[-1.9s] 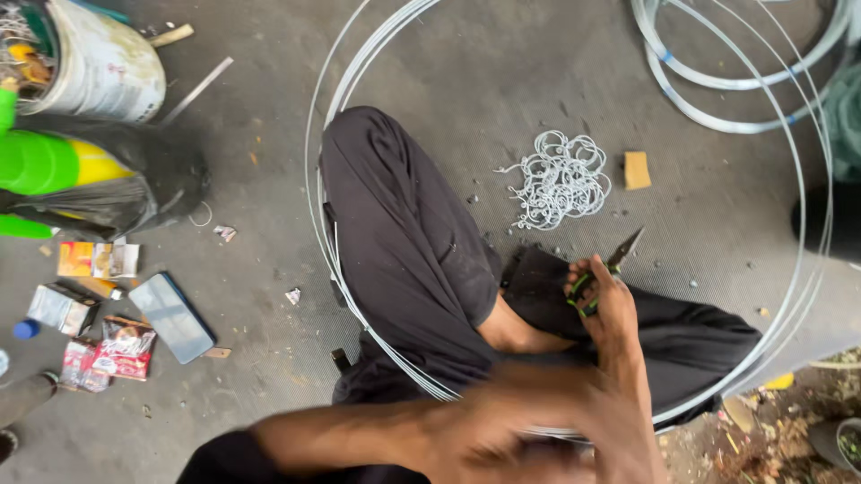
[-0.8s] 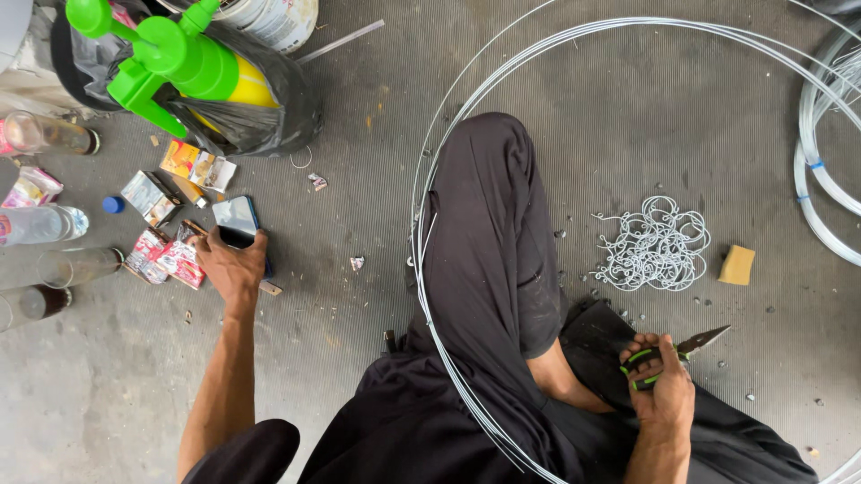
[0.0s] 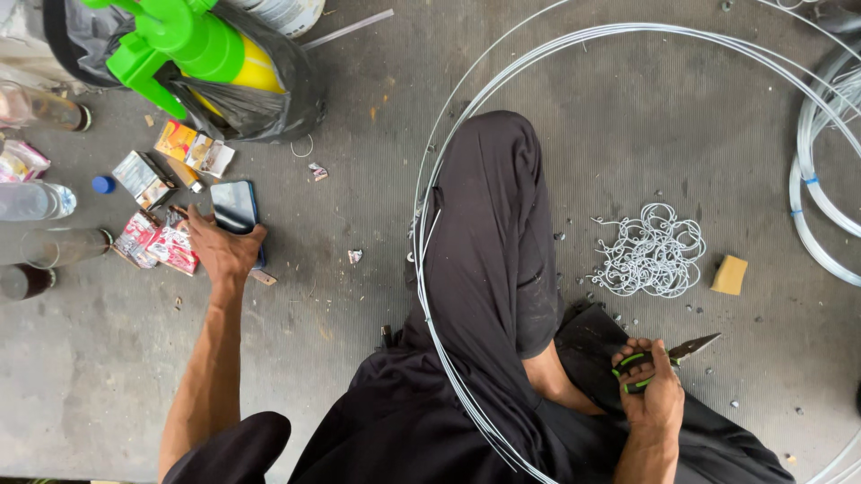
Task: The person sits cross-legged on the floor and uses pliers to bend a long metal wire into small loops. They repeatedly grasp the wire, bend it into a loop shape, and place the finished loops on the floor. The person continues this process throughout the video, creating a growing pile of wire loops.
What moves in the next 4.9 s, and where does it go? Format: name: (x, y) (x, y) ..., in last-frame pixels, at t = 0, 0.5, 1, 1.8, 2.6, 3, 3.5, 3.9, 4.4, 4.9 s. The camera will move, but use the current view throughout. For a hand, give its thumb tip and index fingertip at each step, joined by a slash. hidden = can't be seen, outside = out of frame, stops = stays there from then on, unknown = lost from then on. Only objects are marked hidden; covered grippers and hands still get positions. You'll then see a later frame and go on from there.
green and black long-nose pliers: (661, 360) (663, 357) (682, 378) (676, 421) (684, 422) outside outside outside outside outside
large loose coil of silver wire: (424, 302) (424, 302) (424, 302) (458, 302) (456, 282) (454, 317) outside outside outside (481, 386)
left hand: (267, 217)/(180, 188) (272, 220)/(199, 178) (281, 215)/(252, 181) (416, 254)/(420, 247) (415, 223)/(430, 212) (469, 264)/(470, 251) outside/(571, 477) (599, 480)/(616, 473) outside (460, 392)/(448, 391)
right hand: (661, 340)/(643, 341) (661, 338)/(643, 338) (679, 364)/(662, 362) (654, 414)/(644, 414) (659, 412)/(645, 410) outside outside outside outside outside

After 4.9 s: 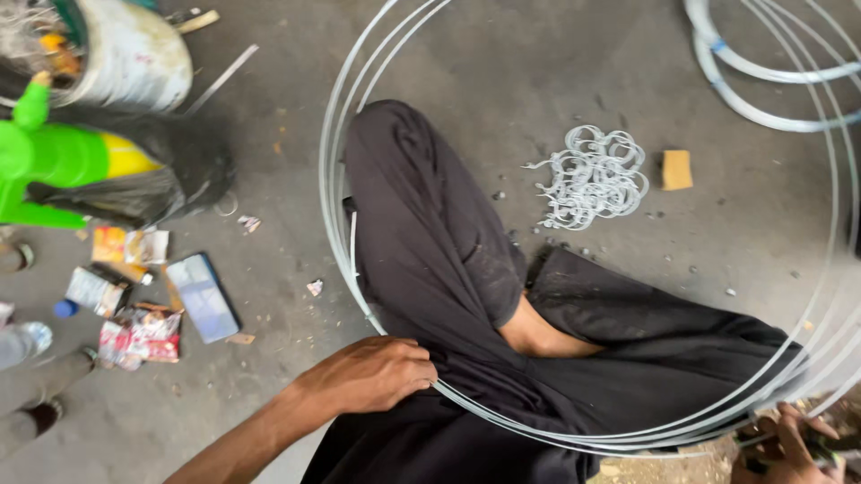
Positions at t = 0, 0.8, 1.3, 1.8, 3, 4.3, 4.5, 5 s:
green and black long-nose pliers: (794, 438) (769, 438) hidden hidden (380, 185) (726, 438) (664, 455) (586, 447)
large loose coil of silver wire: (424, 376) (415, 364) (400, 351) (370, 306) (373, 293) (348, 299) (340, 293) (344, 289)
left hand: (427, 385)/(420, 387) (424, 373)/(441, 359) (400, 359)/(405, 346) (348, 279)/(350, 264) (351, 257)/(352, 237) (311, 235)/(307, 241) (301, 223)/(299, 231) (291, 216)/(306, 205)
right hand: (778, 410)/(786, 409) (726, 428)/(730, 424) unknown

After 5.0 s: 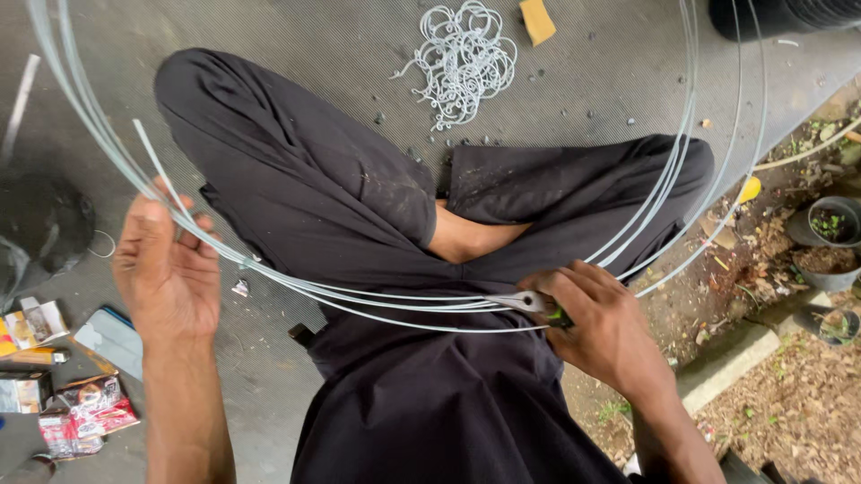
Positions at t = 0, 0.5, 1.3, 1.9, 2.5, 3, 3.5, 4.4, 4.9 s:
green and black long-nose pliers: (541, 307) (553, 290) (565, 281) (538, 298) (521, 296) (356, 296) (381, 294) (350, 317) (376, 318)
large loose coil of silver wire: (249, 263) (333, 287) (320, 274) (310, 279) (308, 272) (283, 268) (285, 267) (255, 277) (243, 271)
left hand: (148, 210)/(162, 192) (368, 330)/(375, 298) (348, 309)/(353, 299) (303, 299)/(309, 289) (290, 280)/(283, 268) (290, 281)/(288, 264) (218, 234)/(236, 224) (134, 215)/(142, 211) (17, 182)/(17, 144)
right hand: (538, 314)/(535, 284) (542, 302)/(548, 268) (538, 290)/(559, 261) (535, 309)/(537, 278) (513, 316)/(512, 281) (356, 304)/(359, 284) (378, 296)/(374, 280) (350, 319)/(341, 303) (379, 326)/(375, 306)

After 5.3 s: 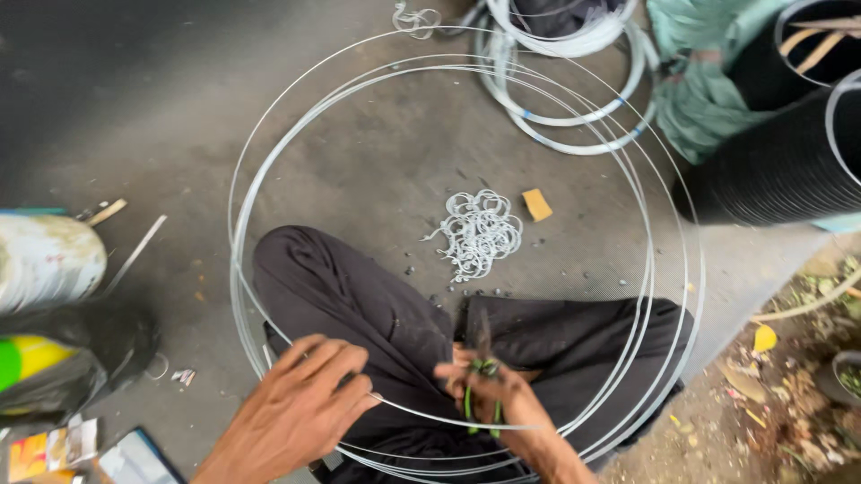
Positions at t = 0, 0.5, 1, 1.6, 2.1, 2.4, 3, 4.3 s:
green and black long-nose pliers: (483, 368) (567, 418) (557, 427) (550, 432) (576, 450) (551, 400) (552, 405) (548, 442)
large loose coil of silver wire: (352, 387) (398, 336) (403, 348) (406, 351) (436, 311) (446, 369) (473, 338) (465, 352)
left hand: (371, 401)/(366, 377) (394, 342)/(433, 327) (377, 342)/(419, 335) (388, 346)/(414, 336) (439, 313)/(441, 304) (448, 369)/(457, 352) (487, 343)/(512, 322) (461, 354)/(504, 339)
right hand: (471, 380)/(458, 360) (577, 433)/(535, 440) (579, 456)/(541, 479) (574, 462)/(547, 481) (570, 479)/outside (525, 416)/(507, 418) (527, 420)/(503, 433) (564, 474)/(531, 464)

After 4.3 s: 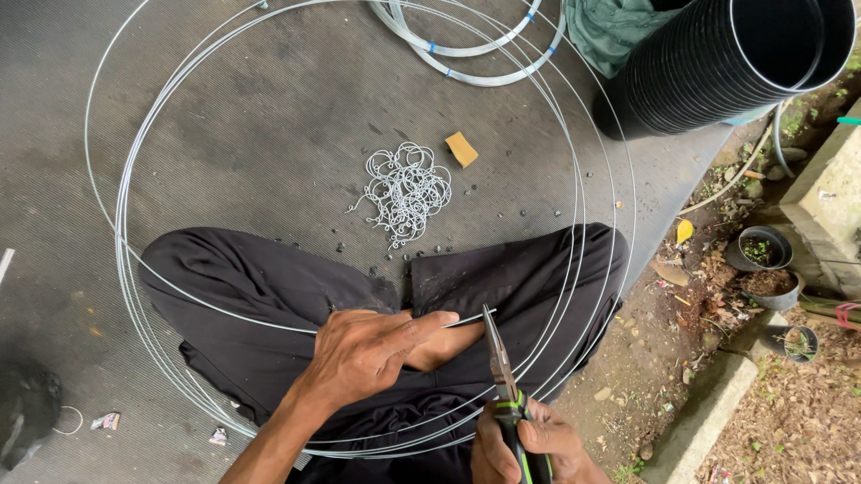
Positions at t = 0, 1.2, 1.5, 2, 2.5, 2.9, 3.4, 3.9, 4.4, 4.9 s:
green and black long-nose pliers: (509, 397) (571, 338) (560, 311) (550, 316) (542, 306) (521, 308) (537, 308) (484, 311) stops
large loose coil of silver wire: (410, 329) (427, 278) (445, 263) (450, 271) (459, 262) (462, 262) (447, 281) (450, 284) (450, 285) (443, 273)
left hand: (408, 331)/(447, 309) (448, 286)/(415, 288) (467, 270)/(429, 279) (489, 271)/(436, 296) (486, 246)/(438, 300) (471, 247)/(433, 310) (442, 281)/(428, 303) (439, 302)/(430, 295) (439, 306)/(433, 294) (427, 294)/(426, 279)
right hand: (527, 423)/(495, 422) (563, 346)/(568, 335) (548, 310)/(559, 301) (534, 301)/(548, 300) (528, 296)/(546, 296) (507, 302)/(528, 299) (520, 305)/(531, 290) (458, 317)/(474, 302) (454, 320)/(476, 304) (449, 323)/(477, 296)

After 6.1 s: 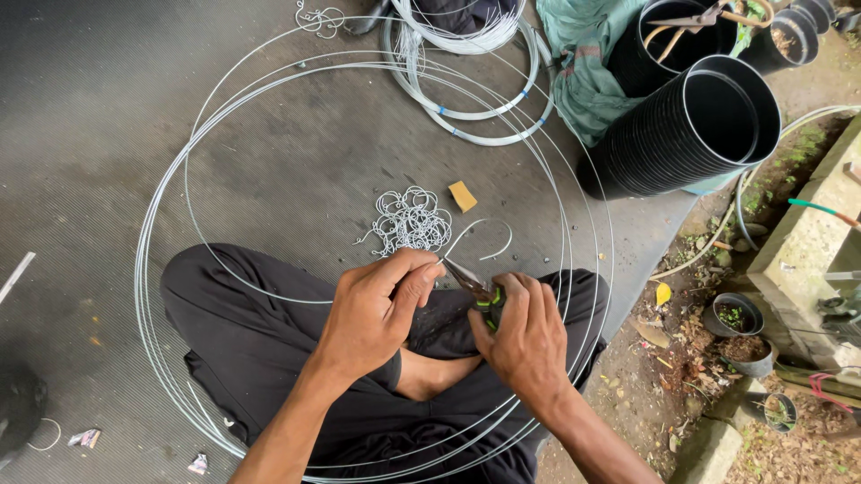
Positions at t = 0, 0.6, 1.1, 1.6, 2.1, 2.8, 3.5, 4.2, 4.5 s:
green and black long-nose pliers: (483, 294) (481, 301) (474, 363) (589, 383) (534, 322) (499, 369) (468, 309) (443, 302) (440, 302)
large loose coil of silver wire: (441, 261) (432, 261) (417, 281) (388, 372) (465, 286) (467, 294) (411, 267) (434, 296) (436, 298)
left hand: (431, 270)/(436, 268) (413, 281)/(421, 261) (378, 310)/(403, 269) (409, 341)/(444, 311) (446, 296)/(484, 257) (438, 315)/(460, 287) (398, 285)/(401, 277) (416, 309)/(411, 311) (416, 316)/(409, 316)
right hand: (477, 307)/(505, 274) (488, 334)/(495, 297) (505, 434)/(464, 392) (557, 428)/(514, 387) (543, 344)/(561, 300) (509, 435)/(484, 392) (455, 319)/(468, 296) (464, 318)/(463, 265) (459, 314)/(455, 266)

